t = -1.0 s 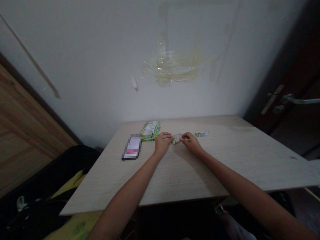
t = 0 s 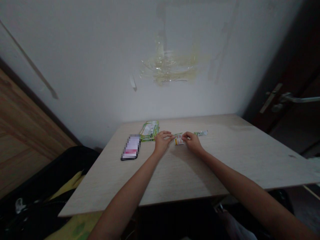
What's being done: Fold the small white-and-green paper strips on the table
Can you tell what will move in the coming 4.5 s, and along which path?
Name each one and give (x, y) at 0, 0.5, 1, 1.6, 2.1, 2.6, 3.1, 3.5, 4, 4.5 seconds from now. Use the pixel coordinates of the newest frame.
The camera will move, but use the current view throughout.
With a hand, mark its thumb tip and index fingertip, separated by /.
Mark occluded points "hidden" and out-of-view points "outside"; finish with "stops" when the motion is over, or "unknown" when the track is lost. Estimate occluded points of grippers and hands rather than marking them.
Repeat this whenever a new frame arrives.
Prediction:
white-and-green printed paper: (179, 139) (179, 137) (180, 138) (180, 139) (177, 136) (175, 134) (175, 143) (175, 146) stops

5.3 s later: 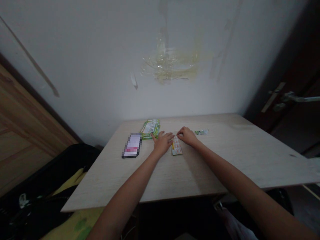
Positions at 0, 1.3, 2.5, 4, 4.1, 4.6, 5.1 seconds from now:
left hand: (173, 140)/(175, 136) (177, 146)/(175, 138) (178, 147)/(174, 138) (178, 147)/(175, 138) (178, 148)/(175, 138) (179, 148)/(175, 138) (175, 143)/(175, 138)
right hand: (178, 136)/(178, 136) (179, 140)/(177, 137) (179, 142)/(177, 137) (180, 148)/(177, 138) (181, 149)/(177, 138) (182, 154)/(178, 138) (179, 148)/(178, 139)

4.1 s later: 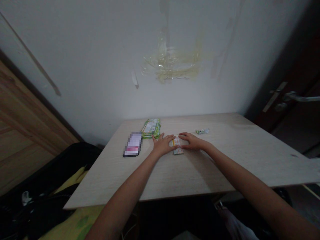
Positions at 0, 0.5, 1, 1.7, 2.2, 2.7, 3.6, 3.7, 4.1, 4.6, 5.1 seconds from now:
right hand: (181, 148)/(178, 137) (183, 153)/(178, 137) (180, 147)/(178, 139) (182, 151)/(178, 140) (183, 153)/(178, 139) (184, 155)/(178, 140) (185, 152)/(179, 140) (185, 154)/(179, 140) (185, 145)/(183, 146) (183, 144)/(183, 145) (182, 140)/(180, 139)

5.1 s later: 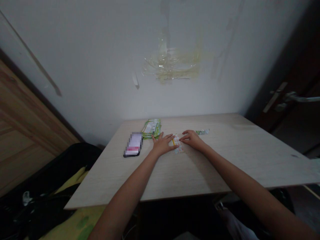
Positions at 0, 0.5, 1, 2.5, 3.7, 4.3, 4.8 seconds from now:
right hand: (182, 140)/(181, 140) (182, 141)/(181, 141) (182, 137)/(180, 137) (184, 149)/(180, 140) (183, 152)/(180, 141) (185, 147)/(180, 142) (182, 144)/(180, 142)

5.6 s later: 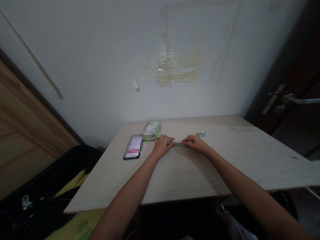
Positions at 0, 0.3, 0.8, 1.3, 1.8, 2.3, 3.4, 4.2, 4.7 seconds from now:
left hand: (176, 143)/(175, 141) (176, 146)/(175, 136) (175, 145)/(174, 139) (174, 143)/(173, 142) (174, 145)/(173, 140) (177, 154)/(176, 143) (175, 143)/(174, 143) (173, 142)/(171, 132) (176, 143)/(176, 140)
right hand: (183, 143)/(182, 143) (184, 142)/(183, 144) (186, 140)/(184, 138) (187, 143)/(185, 140) (185, 146)/(180, 142) (185, 154)/(180, 143) (185, 144)/(183, 142) (184, 142)/(184, 131) (182, 144)/(179, 141)

